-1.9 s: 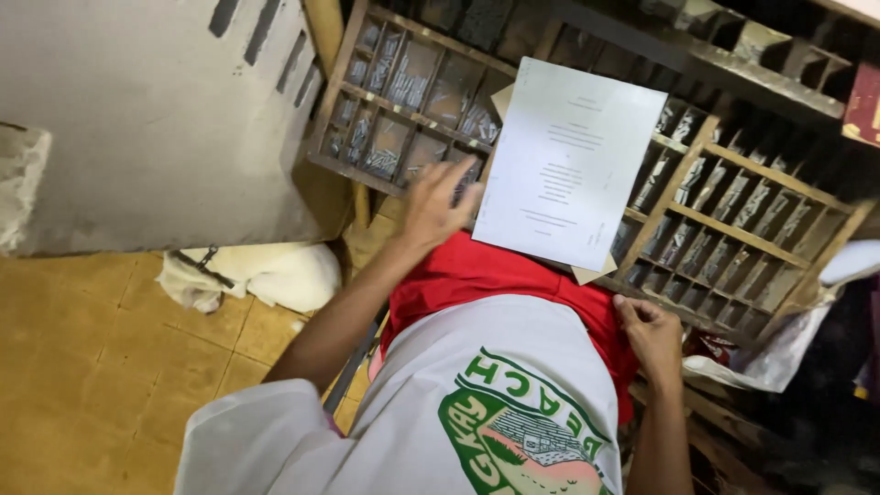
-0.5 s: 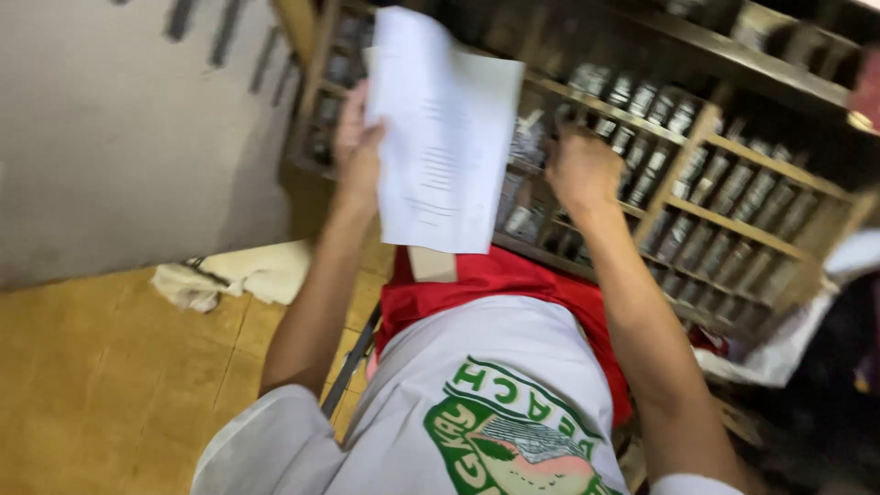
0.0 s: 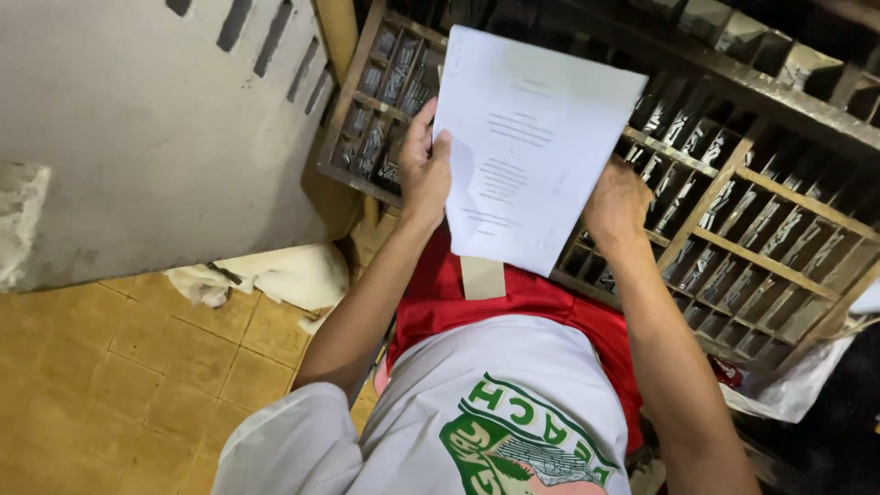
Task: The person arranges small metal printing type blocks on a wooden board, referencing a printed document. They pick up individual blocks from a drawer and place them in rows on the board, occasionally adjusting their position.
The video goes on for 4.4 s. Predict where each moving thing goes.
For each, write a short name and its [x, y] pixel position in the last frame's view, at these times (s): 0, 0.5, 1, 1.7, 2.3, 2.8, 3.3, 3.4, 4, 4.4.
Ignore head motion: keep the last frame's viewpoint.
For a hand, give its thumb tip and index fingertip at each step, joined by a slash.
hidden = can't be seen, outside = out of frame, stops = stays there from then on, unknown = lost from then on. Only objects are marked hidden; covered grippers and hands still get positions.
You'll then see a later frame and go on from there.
brown cardboard strip: [483, 276] [486, 277] [483, 276] [507, 268] stops
small bunch of metal type: hidden hidden hidden [635, 239] [660, 273] [631, 292] [628, 298] [628, 295] [615, 266] [617, 258]
left hand: [443, 135]/[434, 102] [457, 144]/[441, 113] [455, 146]/[437, 119] [530, 194]/[536, 166] [649, 270]/[673, 257] [598, 301]/[632, 292] [602, 296]/[631, 293] [603, 296]/[629, 291] [594, 268]/[615, 260] [598, 262]/[618, 251]
right hand: [586, 182]/[592, 178] [595, 173]/[595, 170] [627, 200]/[628, 198] [642, 241]/[646, 233] [669, 280]/[669, 273] [701, 312]/[704, 302] [725, 225]/[751, 209] [737, 223]/[737, 208] [734, 228]/[735, 216] [745, 231]/[748, 241]

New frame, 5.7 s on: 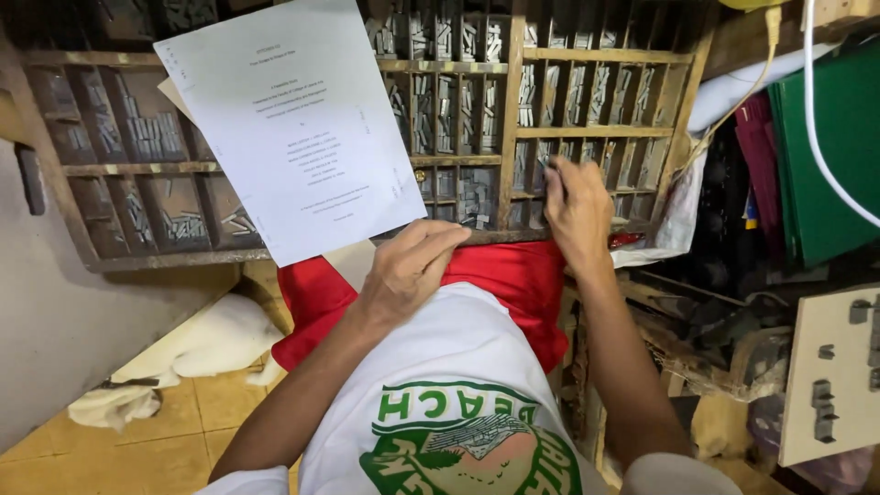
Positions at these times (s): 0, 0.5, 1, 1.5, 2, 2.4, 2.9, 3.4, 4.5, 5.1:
small bunch of metal type: [466, 237] [465, 238] [495, 263] [504, 266] [473, 261] [470, 268] [469, 274] [474, 278] [473, 270] [474, 265]
thin metal type piece: [550, 162] [553, 206] [541, 244] hidden hidden hidden hidden hidden hidden hidden
left hand: [452, 242]/[472, 237] [456, 248]/[468, 239] [488, 269]/[499, 252] [484, 284]/[508, 262] [462, 271]/[479, 259] [475, 272]/[459, 249] [476, 277]/[455, 251] [479, 283]/[465, 259] [468, 273]/[479, 271] [474, 270]/[481, 267]
right hand: [553, 173]/[553, 163] [558, 211]/[560, 189] [553, 249]/[550, 241] [508, 261]/[496, 271] [610, 184]/[609, 173] [605, 178]/[605, 174] [605, 177]/[606, 165] [609, 168]/[605, 155] [597, 183]/[598, 166] [632, 181]/[632, 176]

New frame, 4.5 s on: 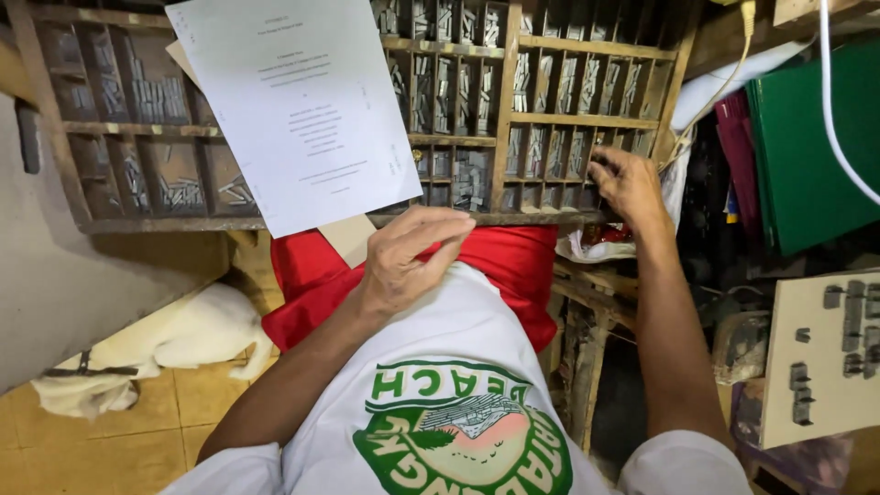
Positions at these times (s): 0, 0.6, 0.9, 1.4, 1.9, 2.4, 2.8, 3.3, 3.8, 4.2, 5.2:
small bunch of metal type: [469, 228] [470, 223] [524, 231] [537, 241] [513, 234] [485, 237] [476, 222] [461, 205] [462, 193] [461, 186] [455, 184]
thin metal type piece: hidden [611, 165] [597, 219] hidden hidden hidden hidden hidden hidden hidden hidden
left hand: [464, 233]/[475, 229] [470, 229]/[476, 224] [507, 246]/[525, 236] [519, 251]/[542, 237] [494, 247]/[514, 233] [477, 244]/[492, 236] [467, 229]/[475, 215] [448, 213]/[460, 201] [449, 198]/[462, 191] [451, 191]/[464, 183] [456, 190]/[462, 167]
right hand: [588, 171]/[589, 155] [621, 166]/[621, 162] [615, 220]/[615, 215] [544, 243]/[547, 233] [519, 228]/[505, 234] [613, 48]/[608, 44] [611, 40]/[635, 37] [605, 42]/[627, 45] [627, 27]/[624, 35] [634, 31]/[627, 38] [508, 175]/[509, 168]

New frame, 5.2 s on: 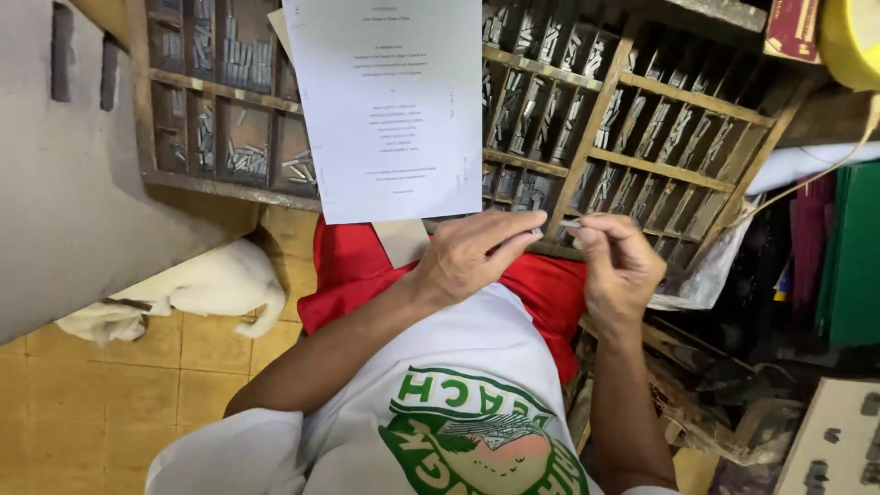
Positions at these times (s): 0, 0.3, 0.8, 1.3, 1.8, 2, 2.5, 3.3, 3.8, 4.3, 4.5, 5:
small bunch of metal type: [535, 231] [540, 252] [533, 256] [527, 241] [532, 259] [533, 265] [530, 266] [534, 257] [540, 267] [554, 274] [557, 268] [549, 268]
thin metal type piece: [569, 223] [543, 252] hidden hidden hidden hidden hidden hidden hidden hidden hidden hidden
thin metal type piece: hidden hidden hidden hidden hidden hidden hidden [587, 251] [570, 267] hidden hidden hidden
left hand: [533, 235]/[548, 217] [534, 257]/[551, 243] [522, 258]/[542, 254] [516, 245]/[534, 240] [532, 261]/[544, 238] [533, 267]/[542, 240] [533, 271]/[538, 234] [530, 255]/[545, 252] [539, 270]/[551, 243] [540, 278]/[562, 257] [541, 280]/[564, 265] [540, 274]/[557, 270]
right hand: [584, 226]/[586, 219] [550, 254]/[543, 244] [586, 185]/[593, 164] [615, 181]/[617, 177] [581, 198]/[589, 187] [582, 194]/[591, 182] [582, 200]/[592, 193] [591, 257]/[601, 238] [571, 270]/[589, 247] [560, 276]/[571, 250] [566, 263]/[569, 234] [686, 159]/[694, 144]

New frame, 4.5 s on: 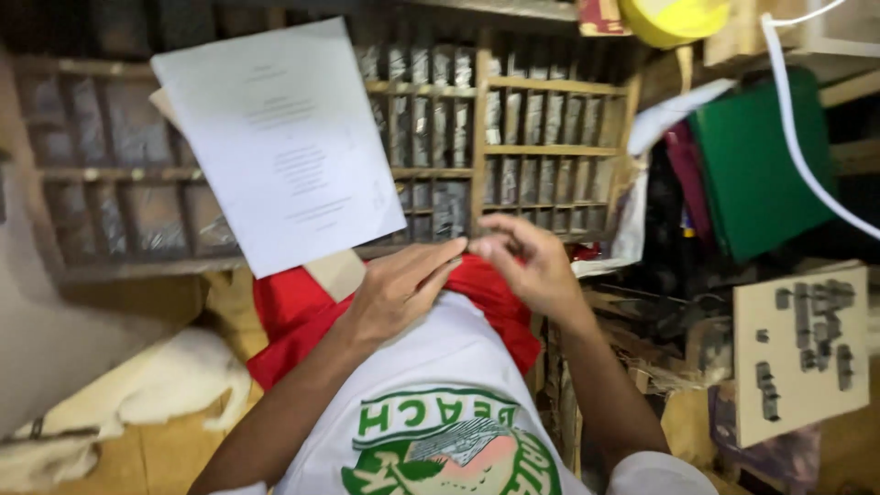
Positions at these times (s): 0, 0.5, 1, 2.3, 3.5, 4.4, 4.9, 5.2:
small bunch of metal type: [463, 252] [458, 254] [451, 254] [476, 257] [472, 268] [457, 245] [343, 227] [30, 57]
left hand: [454, 267]/[467, 247] [453, 262]/[465, 253] [457, 261]/[447, 233] [465, 267]/[474, 247] [466, 276]/[474, 251] [446, 265]/[458, 230] [344, 236]/[332, 197] [83, 108]/outside
right hand: [478, 248]/[473, 223] [571, 140]/[574, 126] [572, 146]/[580, 111] [491, 254]/[490, 242] [494, 267]/[483, 257] [454, 256]/[450, 252] [364, 234]/[354, 231] outside

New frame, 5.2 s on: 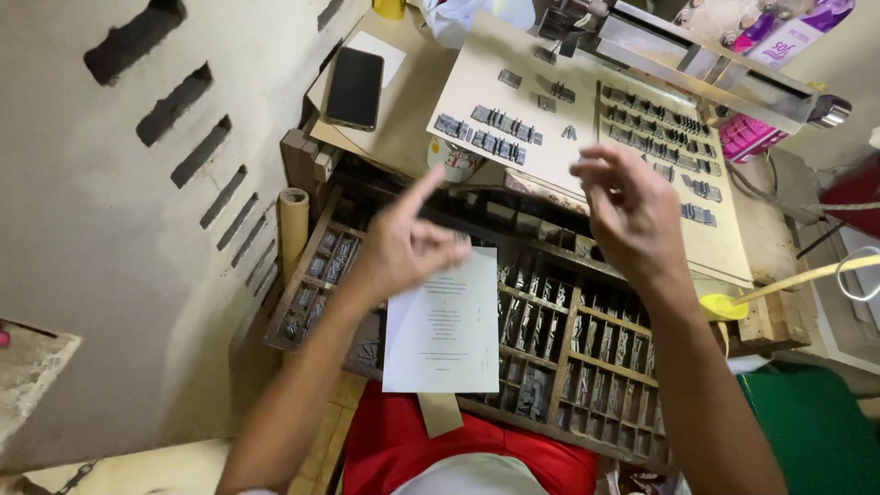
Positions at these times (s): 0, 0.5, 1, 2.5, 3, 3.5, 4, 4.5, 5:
small bunch of metal type: [463, 239] [480, 116] [482, 117] hidden [484, 115] stops
small metal spacer block: hidden hidden hidden [558, 132] [536, 133] stops
left hand: [470, 259]/[438, 163] [486, 136]/[464, 96] [490, 145]/[480, 125] [475, 90]/[526, 48] [451, 106]/[469, 103] [450, 105]/[468, 109] [449, 108]/[467, 115] stops
right hand: [591, 179]/[579, 155] [558, 154]/[558, 107] [560, 140]/[561, 103] [574, 135]/[569, 141] [549, 145]/[545, 146] [614, 156]/[601, 150] [573, 158]/[574, 164] [561, 135]/[576, 110] [578, 137]/[577, 111]

